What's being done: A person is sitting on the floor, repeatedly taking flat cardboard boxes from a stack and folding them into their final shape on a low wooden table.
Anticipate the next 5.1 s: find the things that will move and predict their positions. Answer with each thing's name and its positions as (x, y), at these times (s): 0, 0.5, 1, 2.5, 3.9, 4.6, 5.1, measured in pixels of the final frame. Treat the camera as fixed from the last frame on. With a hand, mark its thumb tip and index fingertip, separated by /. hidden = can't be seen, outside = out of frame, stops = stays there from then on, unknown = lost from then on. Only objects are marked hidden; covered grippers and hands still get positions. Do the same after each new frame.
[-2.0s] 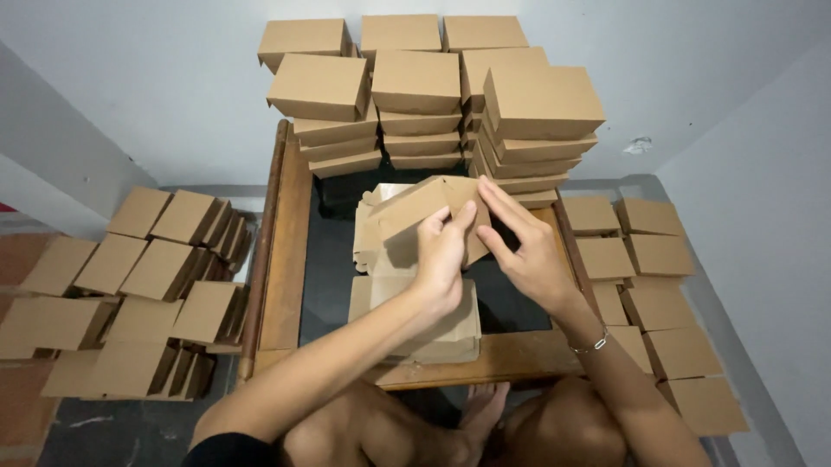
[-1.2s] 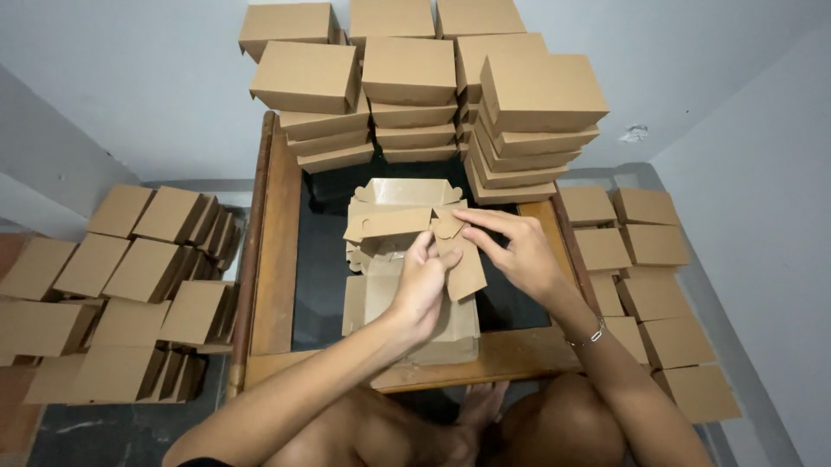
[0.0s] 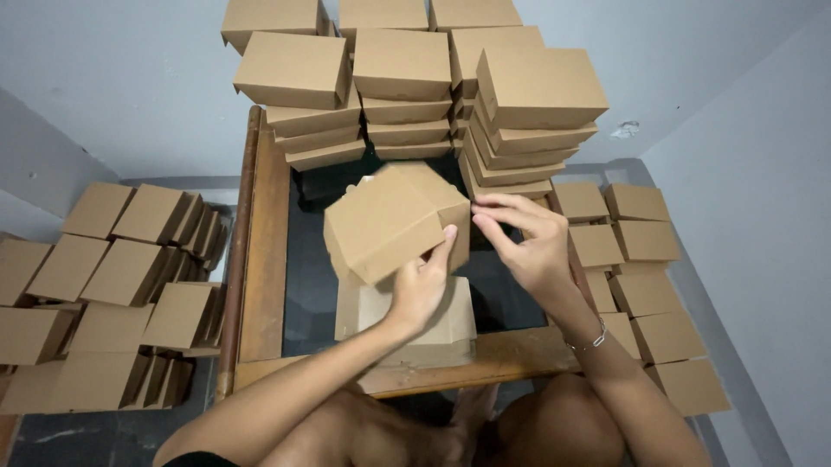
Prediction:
brown cardboard box: (396, 224) (378, 218) (393, 221) (421, 213) (433, 222) (429, 228) (416, 226)
left hand: (452, 228)/(454, 216) (437, 250)/(451, 214) (442, 258)/(457, 223) (459, 229)/(460, 211) (468, 231)/(465, 209) (463, 238)/(453, 213) (460, 235)/(447, 204)
right hand: (476, 216)/(473, 209) (460, 224)/(469, 216) (461, 226)/(478, 224) (466, 210)/(479, 212) (479, 197)/(470, 179) (465, 208)/(466, 198) (463, 217)/(465, 201)

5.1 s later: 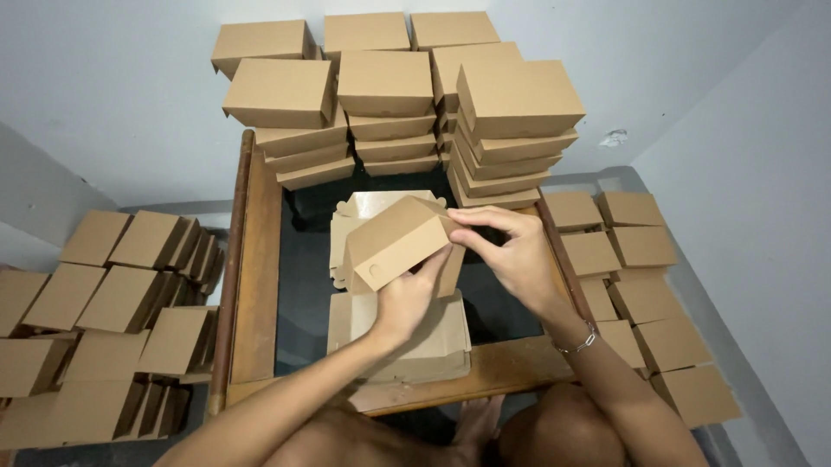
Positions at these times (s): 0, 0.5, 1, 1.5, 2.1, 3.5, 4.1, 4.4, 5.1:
brown cardboard box: (405, 243) (384, 227) (383, 244) (392, 245) (394, 254) (391, 238) (387, 244) stops
left hand: (448, 250)/(435, 220) (449, 258)/(443, 243) (433, 266)/(431, 265) (447, 292)/(440, 297) (474, 293)/(461, 267) (427, 231)/(436, 222) (441, 237)/(436, 229) stops
right hand: (449, 232)/(450, 216) (454, 245)/(454, 229) (429, 277)/(425, 247) (439, 265)/(442, 243) (450, 237)/(446, 232) (446, 236)/(444, 228) (451, 234)/(450, 227) (452, 233)/(452, 227) (446, 228)/(448, 223)

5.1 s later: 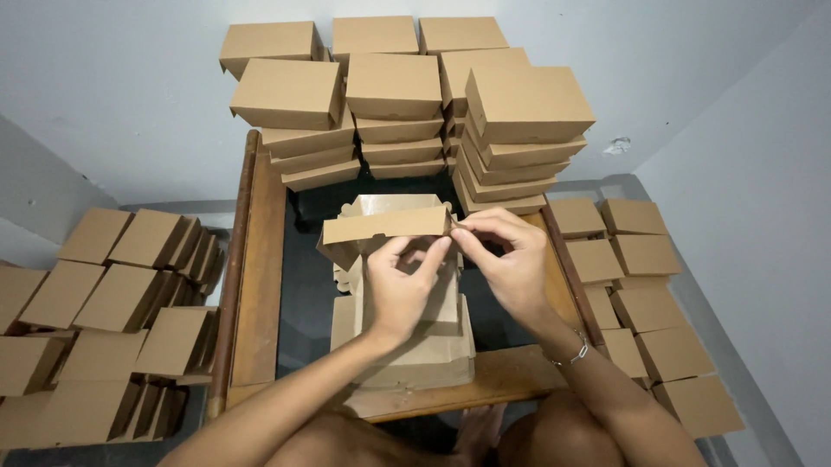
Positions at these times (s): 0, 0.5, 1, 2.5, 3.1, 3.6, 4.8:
brown cardboard box: (392, 246) (398, 243) (401, 247) (408, 231) (370, 217) (372, 255) (369, 259)
left hand: (449, 235)/(444, 230) (491, 276)/(448, 215) (502, 296)/(449, 224) (440, 228)/(433, 210) (443, 241)/(448, 237) (430, 274)/(431, 267) (456, 273)/(446, 273)
right hand: (455, 229)/(457, 224) (460, 221)/(462, 213) (463, 220)/(469, 213) (448, 233)/(445, 223) (467, 226)/(463, 223) (450, 274)/(445, 273) (432, 234)/(431, 226)

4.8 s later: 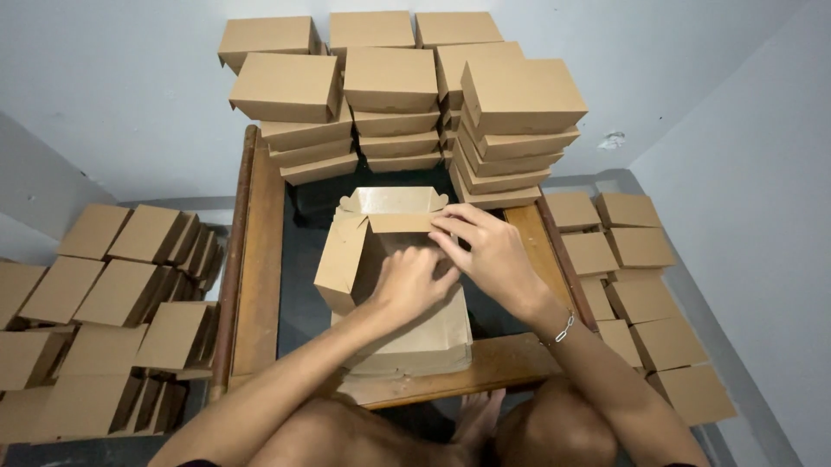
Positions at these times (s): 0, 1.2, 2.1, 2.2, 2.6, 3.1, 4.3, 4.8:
left hand: (457, 271)/(446, 271) (445, 236)/(448, 233) (441, 238)/(439, 231) stops

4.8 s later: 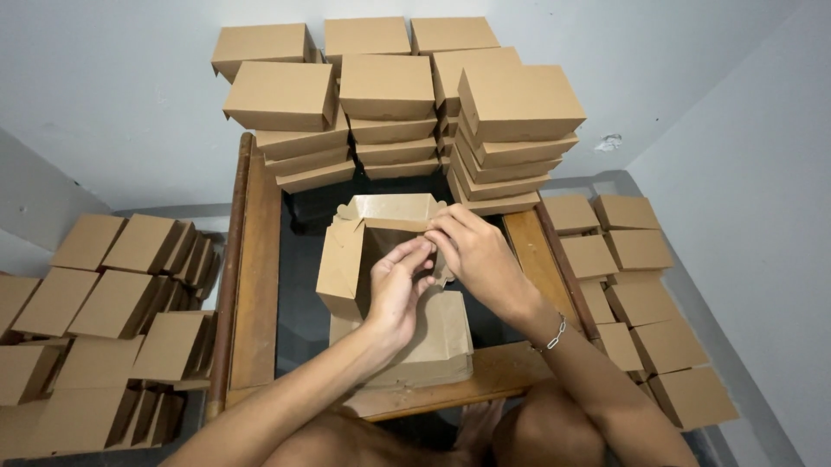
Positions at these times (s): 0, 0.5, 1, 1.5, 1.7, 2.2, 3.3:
left hand: (429, 244)/(431, 238) (428, 244)/(431, 239) (428, 246)/(430, 240) (428, 245)/(428, 240) (429, 245)/(429, 240) (425, 245)/(425, 241) (412, 245)/(418, 237)

